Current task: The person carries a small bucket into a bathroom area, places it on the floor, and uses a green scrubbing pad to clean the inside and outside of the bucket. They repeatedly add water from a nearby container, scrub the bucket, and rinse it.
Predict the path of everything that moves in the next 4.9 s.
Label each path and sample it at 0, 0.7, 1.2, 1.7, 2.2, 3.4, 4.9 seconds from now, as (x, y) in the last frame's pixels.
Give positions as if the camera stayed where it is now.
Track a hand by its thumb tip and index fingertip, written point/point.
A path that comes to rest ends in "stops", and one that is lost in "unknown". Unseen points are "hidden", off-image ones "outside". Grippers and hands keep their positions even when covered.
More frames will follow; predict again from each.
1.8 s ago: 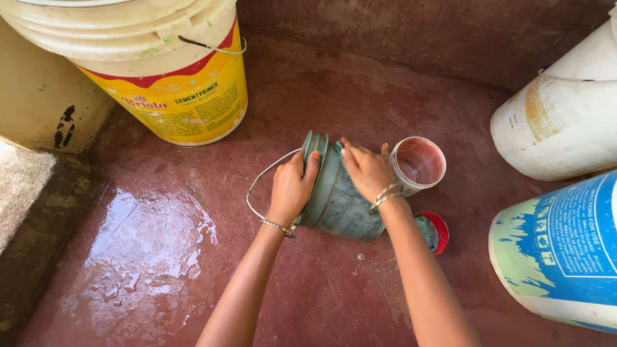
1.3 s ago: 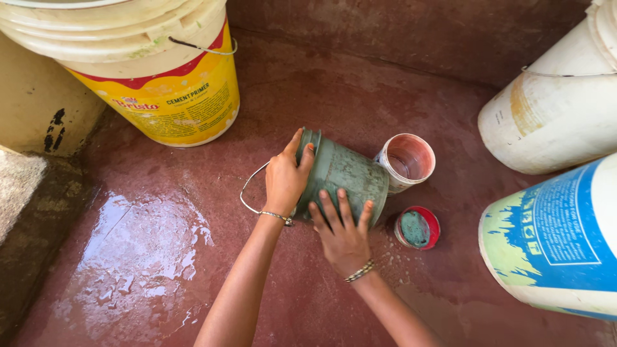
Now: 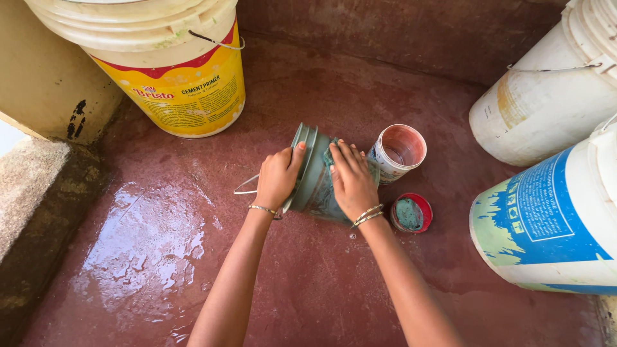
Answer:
green scrubbing pad: (333, 156) (331, 153) (330, 150) (336, 175) (348, 173) (317, 159) (333, 146)
left hand: (302, 145)/(292, 167) (306, 137)/(296, 155) (305, 137)/(295, 154) (305, 139)/(293, 158) (306, 140)/(296, 158) (302, 142)/(294, 157) (303, 153)/(293, 171)
right hand: (332, 167)/(333, 144) (329, 201)/(328, 181) (327, 165)/(329, 145) (351, 178)/(347, 164) (344, 188)/(341, 181) (316, 173)/(313, 169) (320, 159)/(322, 159)

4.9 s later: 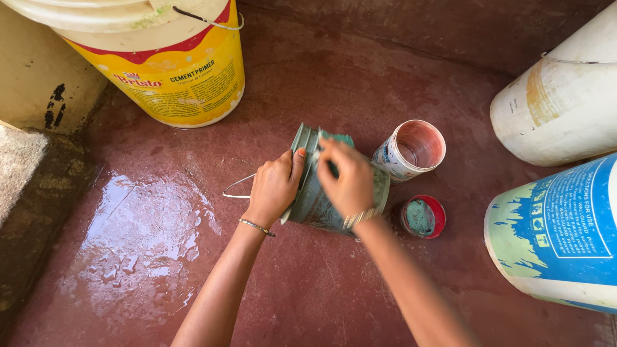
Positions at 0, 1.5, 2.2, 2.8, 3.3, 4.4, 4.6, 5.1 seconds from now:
small grey-green bucket: (333, 183) (332, 170) (332, 177) (333, 182) (341, 176) stops
green scrubbing pad: (337, 145) (345, 138) (331, 129) (335, 132) (336, 162) (343, 200) (368, 196) (359, 203)
left hand: (303, 152)/(292, 170) (292, 130)/(282, 138) (297, 151)/(293, 165) (306, 143)/(298, 165) (307, 142)/(302, 161) (308, 136)/(300, 157) (311, 135)/(300, 161) (312, 133)/(301, 151)
right hand: (322, 159)/(324, 158) (317, 175)/(325, 146) (329, 150)/(326, 132) (332, 147)/(333, 140) (305, 197)/(310, 191) (332, 225)/(329, 217) (352, 217)/(350, 209) (342, 227)/(338, 220)

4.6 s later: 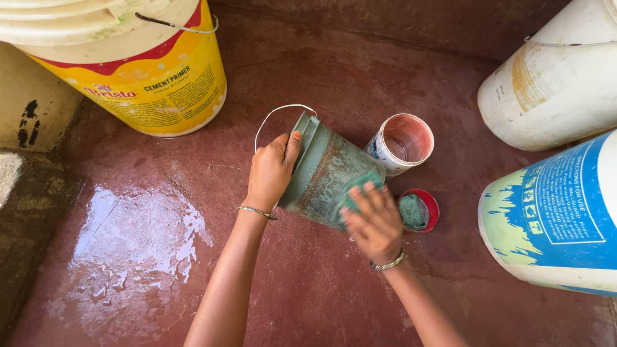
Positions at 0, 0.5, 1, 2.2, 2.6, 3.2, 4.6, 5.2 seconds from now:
small grey-green bucket: (330, 173) (329, 171) (320, 158) (318, 169) (312, 175) (314, 172) (311, 179) (309, 179)
green scrubbing pad: (361, 191) (352, 199) (354, 169) (304, 177) (311, 131) (315, 148) (342, 152) (353, 149)
left hand: (297, 133)/(288, 160) (298, 130)/(289, 149) (290, 177)/(269, 184) (288, 128)/(275, 150) (288, 132)/(277, 152) (288, 131)/(274, 154) (280, 139)/(271, 153) (277, 143)/(268, 162)
right hand: (346, 213)/(344, 205) (336, 224)/(332, 217) (342, 200)/(335, 185) (287, 216)/(274, 196) (317, 142)/(313, 131) (307, 176)/(290, 154) (341, 158)/(341, 150) (349, 151)/(352, 149)

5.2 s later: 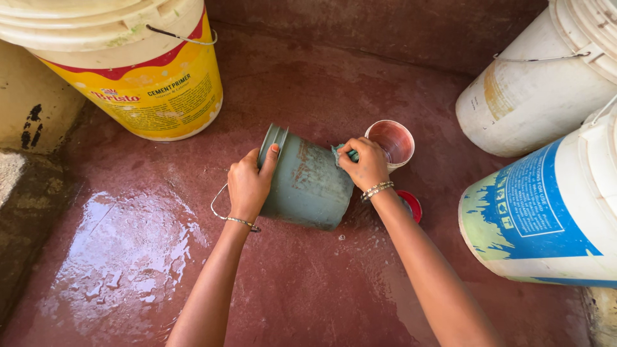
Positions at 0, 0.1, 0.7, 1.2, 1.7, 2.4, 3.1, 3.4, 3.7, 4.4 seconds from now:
small grey-green bucket: (304, 180) (304, 181) (304, 178) (298, 179) (303, 169) (300, 166) (305, 189) (301, 186) (299, 186) (317, 172)
green scrubbing pad: (343, 154) (342, 153) (340, 152) (303, 155) (311, 137) (311, 130) (315, 142) (309, 146) (308, 146) (305, 176)
left hand: (275, 147)/(265, 165) (276, 146)/(264, 168) (275, 145)/(265, 165) (276, 142)/(265, 161) (248, 156)/(239, 147) (275, 185)/(254, 179) (286, 161)/(270, 139) (281, 157)/(272, 134) (278, 150)/(274, 144) (286, 139)/(284, 138)
right hand: (340, 155)/(342, 154) (340, 155)/(341, 154) (338, 156)/(341, 155) (305, 173)/(301, 164) (313, 155)/(307, 138) (314, 143)/(309, 130) (321, 153)/(317, 141) (299, 171)/(299, 145) (294, 167)/(298, 147) (283, 197)/(282, 191)

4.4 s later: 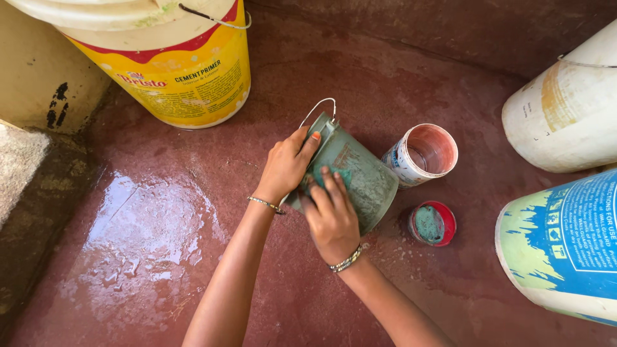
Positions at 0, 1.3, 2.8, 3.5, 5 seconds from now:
small grey-green bucket: (345, 175) (340, 179) (336, 166) (337, 178) (335, 178)
green scrubbing pad: (333, 179) (382, 159) (369, 184) (379, 159) (374, 162)
left hand: (316, 136)/(312, 134) (315, 135)/(309, 130) (306, 117)/(296, 104) (309, 147)/(295, 164) (308, 139)/(300, 121)
right hand: (307, 199)/(306, 192) (381, 164)/(380, 156) (360, 203)/(360, 193) (381, 165)/(378, 154) (370, 168)/(375, 161)

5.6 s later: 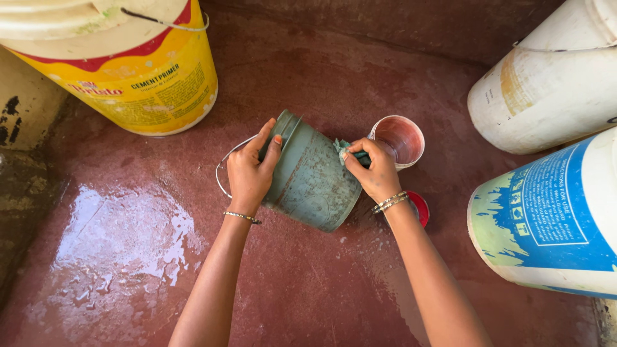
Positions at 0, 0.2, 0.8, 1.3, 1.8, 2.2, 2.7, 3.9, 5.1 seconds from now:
small grey-green bucket: (310, 173) (310, 174) (316, 169) (313, 167) (309, 174) (308, 175) (297, 166) (299, 166) (330, 163)
green scrubbing pad: (348, 153) (346, 148) (304, 170) (303, 202) (356, 159) (369, 154) (349, 173) (359, 190) (401, 203)
left hand: (278, 139)/(270, 121) (278, 140)/(268, 121) (279, 132)/(274, 112) (280, 135)/(275, 115) (277, 136)/(270, 119) (267, 143)/(259, 124) (228, 146)/(228, 133) (236, 143)/(235, 133) (382, 194)/(379, 167)
right hand: (343, 157)/(349, 154) (342, 149)/(343, 145) (277, 198)/(278, 166) (290, 233)/(295, 204) (360, 174)/(358, 159) (370, 161)/(372, 147) (353, 192)/(349, 172) (362, 197)/(363, 177) (401, 213)/(404, 198)

